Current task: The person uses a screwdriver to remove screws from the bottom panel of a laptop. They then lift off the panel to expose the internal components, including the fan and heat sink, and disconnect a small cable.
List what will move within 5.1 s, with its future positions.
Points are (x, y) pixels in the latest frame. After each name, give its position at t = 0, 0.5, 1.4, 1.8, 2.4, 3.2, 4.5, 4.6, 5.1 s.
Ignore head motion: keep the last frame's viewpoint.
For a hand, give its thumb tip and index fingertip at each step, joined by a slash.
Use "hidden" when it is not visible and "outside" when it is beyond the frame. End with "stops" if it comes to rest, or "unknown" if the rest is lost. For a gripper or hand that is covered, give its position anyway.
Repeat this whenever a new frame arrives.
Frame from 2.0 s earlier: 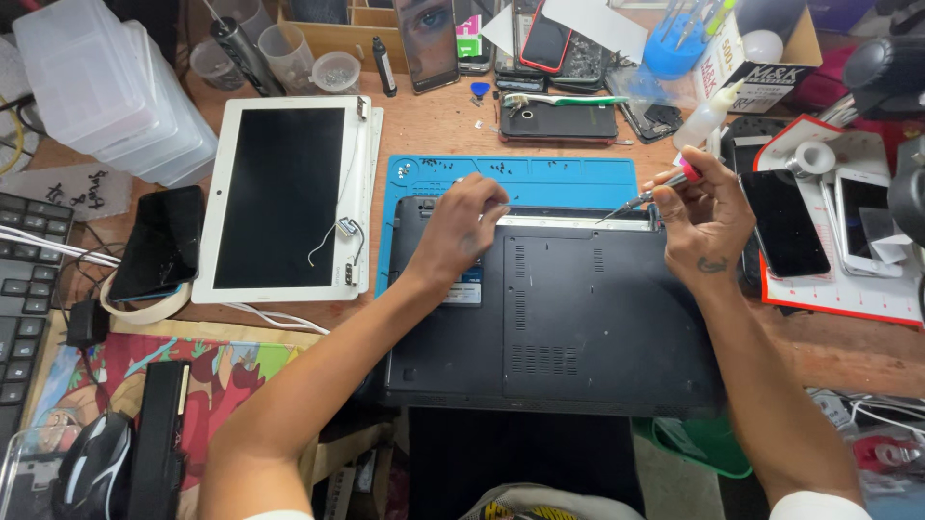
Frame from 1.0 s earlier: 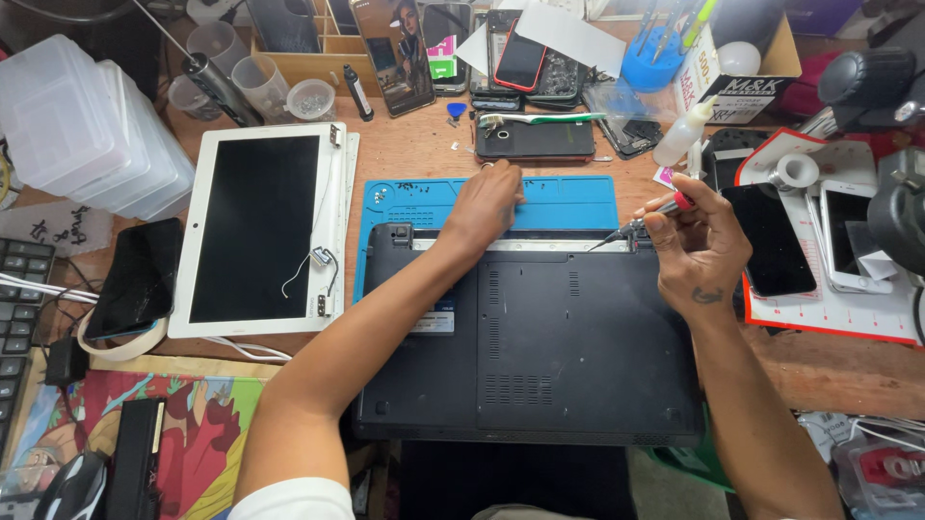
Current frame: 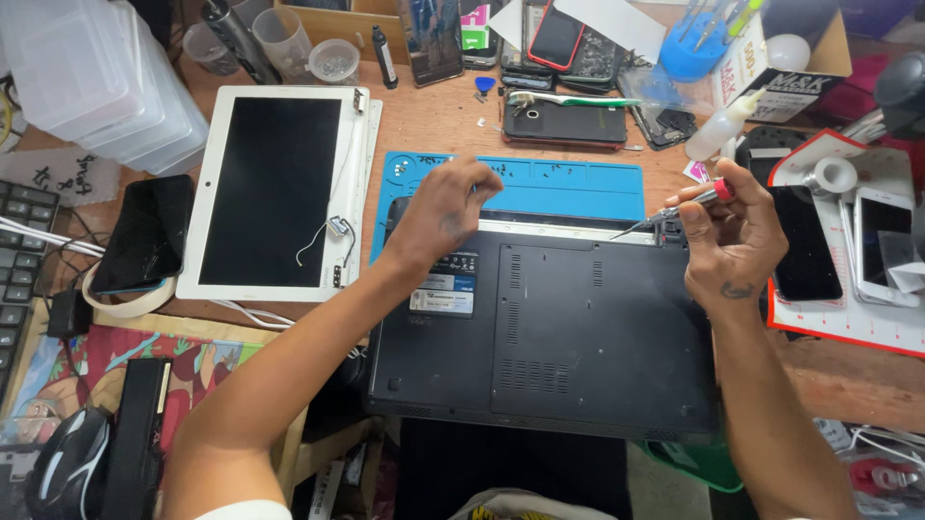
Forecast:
red-capped precision screwdriver: (673, 212) (634, 201) (532, 407) (750, 399) (755, 371) (720, 259) (694, 235) stops
left hand: (495, 188)/(498, 188) (480, 235)/(485, 229) (512, 303)/(496, 249) (509, 281)/(505, 262) (506, 269)/(504, 261) (506, 268)/(507, 254) (522, 275)/(506, 243) stops
right hand: (685, 201)/(718, 168) (643, 200)/(668, 157) (538, 410)/(537, 384) (760, 397)/(799, 371) (762, 368)/(793, 353) (696, 259)/(706, 247) (648, 241)/(697, 240) stops

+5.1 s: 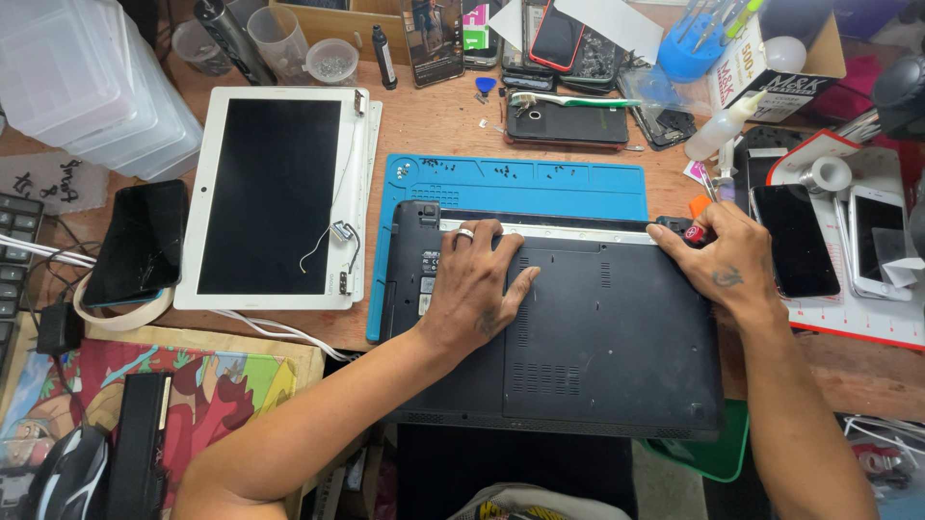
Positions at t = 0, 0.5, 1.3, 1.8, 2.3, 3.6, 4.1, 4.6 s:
red-capped precision screwdriver: (698, 230) (699, 228) (716, 238) (697, 241) (699, 230) (690, 229) stops
left hand: (534, 276)/(515, 246) (540, 283)/(524, 251) (593, 280)/(578, 261) (630, 294)/(600, 246) (634, 297)/(599, 251) (634, 298)/(608, 247) (634, 286)/(608, 254) (644, 262)/(619, 245)
right hand: (655, 235)/(700, 239) (658, 228)/(702, 235) (668, 241)/(699, 239) (647, 247)/(701, 244) (644, 262)/(696, 240) (635, 255)/(695, 236) (636, 255)/(695, 240) (646, 245)/(696, 243)

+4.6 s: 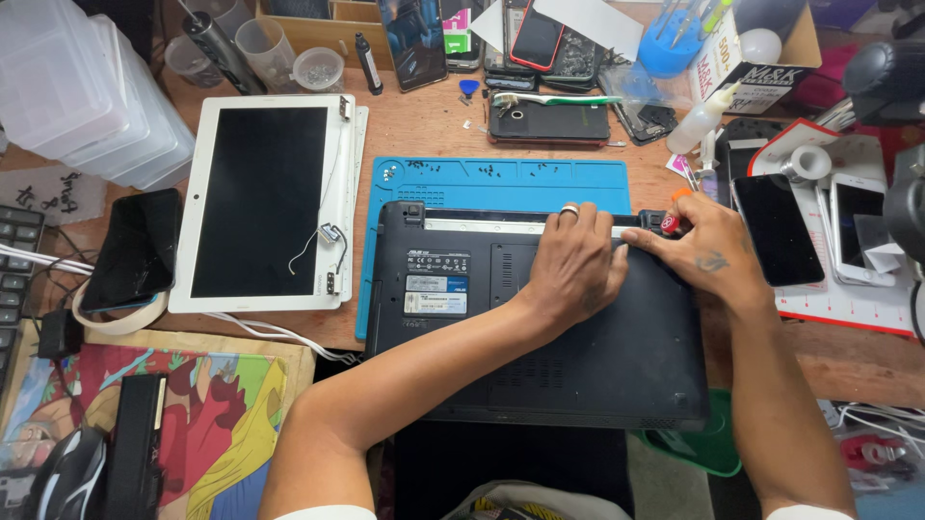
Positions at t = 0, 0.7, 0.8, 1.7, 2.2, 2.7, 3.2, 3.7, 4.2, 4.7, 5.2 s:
red-capped precision screwdriver: (672, 221) (677, 209) (678, 208) (695, 217) (689, 213) (691, 211) (678, 230) (662, 250) (660, 248) (672, 245) (703, 232)
left hand: (624, 252)/(600, 236) (610, 265)/(615, 236) (614, 263)/(615, 236) (626, 242)/(608, 232) (623, 239)/(611, 236) (625, 243)/(609, 237) (614, 248)/(613, 235) (615, 248)/(613, 229) (520, 258)/(533, 236) (558, 243)/(542, 244) (555, 239)/(540, 244)
right hand: (628, 236)/(679, 232) (645, 219)/(679, 223) (641, 224)/(680, 226) (643, 238)/(660, 236) (645, 226)/(670, 229) (650, 227)/(669, 227) (636, 228)/(645, 218) (623, 270)/(629, 230) (608, 278)/(635, 237) (619, 263)/(641, 234) (666, 220)/(668, 213)

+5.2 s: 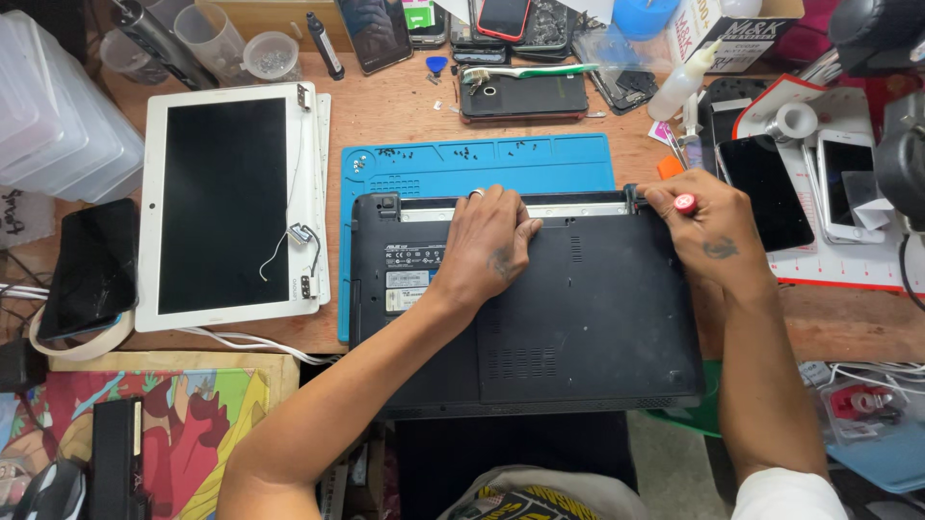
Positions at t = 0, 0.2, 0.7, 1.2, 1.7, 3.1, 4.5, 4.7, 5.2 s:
red-capped precision screwdriver: (685, 204) (686, 202) (689, 204) (693, 201) (711, 207) hidden (604, 287) (606, 290) (448, 333)
laptop bottom panel, black with silver inside: (587, 308) (585, 305) (586, 305) (585, 302) (588, 298) (361, 185) (254, 511) (252, 516) (294, 424)
left hand: (534, 222)/(518, 228) (534, 218)/(518, 229) (525, 214)/(514, 219) (517, 208)/(499, 231) (514, 197)/(491, 232) (454, 320)/(448, 313) outside outside outside
right hand: (647, 193)/(648, 186) (648, 199)/(654, 188) (648, 203)/(651, 209) (650, 199)/(647, 206) (675, 187)/(662, 196) (489, 308)/(469, 292) (541, 282)/(534, 235) (541, 284)/(533, 238) (414, 383)/(378, 350)

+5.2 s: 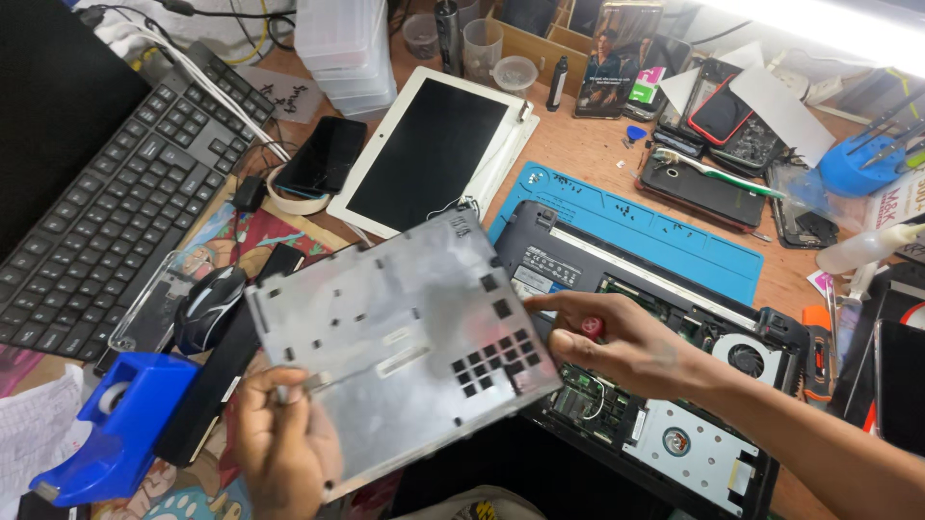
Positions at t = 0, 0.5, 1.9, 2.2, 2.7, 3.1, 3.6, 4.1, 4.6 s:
red-capped precision screwdriver: (593, 328) (574, 258) (403, 279) (395, 273) (624, 207) (839, 288) (897, 280) (905, 279) (877, 278)
laptop bottom panel, black with silver inside: (402, 350) (459, 300) (352, 341) (348, 338) (347, 329) stops
long black laptop battery: (227, 361) (246, 341) (240, 322) stops
left hand: (299, 396)/(293, 385) (257, 371)/(209, 334) (272, 356)/(263, 331) (293, 355)/(280, 328) (500, 247)/(512, 219) (703, 154)/(715, 137) (733, 290)/(725, 286) (736, 296)/(719, 293) (737, 297)/(721, 293)
right hand: (550, 346)/(524, 315) (530, 280)/(539, 285) (393, 293)/(392, 279) (392, 281)/(395, 260) (620, 227)/(605, 175) (844, 259)/(852, 234) (897, 260)/outside (888, 265)/outside (865, 267)/outside

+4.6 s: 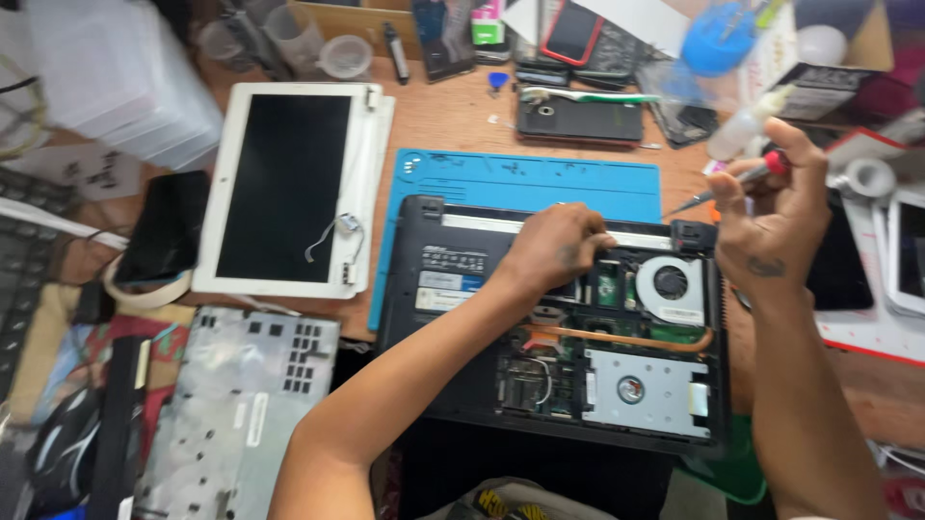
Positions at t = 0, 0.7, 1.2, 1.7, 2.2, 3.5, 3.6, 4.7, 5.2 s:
red-capped precision screwdriver: (727, 185) (677, 193) (626, 224) (410, 287) (381, 291) (361, 297) (364, 297) (374, 284) (358, 291)
left hand: (612, 240)/(599, 238) (406, 105)/(406, 103) (330, 318)/(347, 284) (354, 338)/(356, 296) (358, 337)/(359, 293) (357, 337)/(360, 289) (357, 336)/(361, 288) (357, 335)/(357, 291) (358, 331)/(357, 281)
right hand: (713, 177)/(768, 136) (674, 192)/(715, 155) (605, 227)/(631, 186) (415, 303)/(383, 251) (386, 297)/(353, 247) (357, 311)/(362, 294) (364, 311)/(365, 294) (377, 301)/(369, 277) (359, 310)/(361, 285)

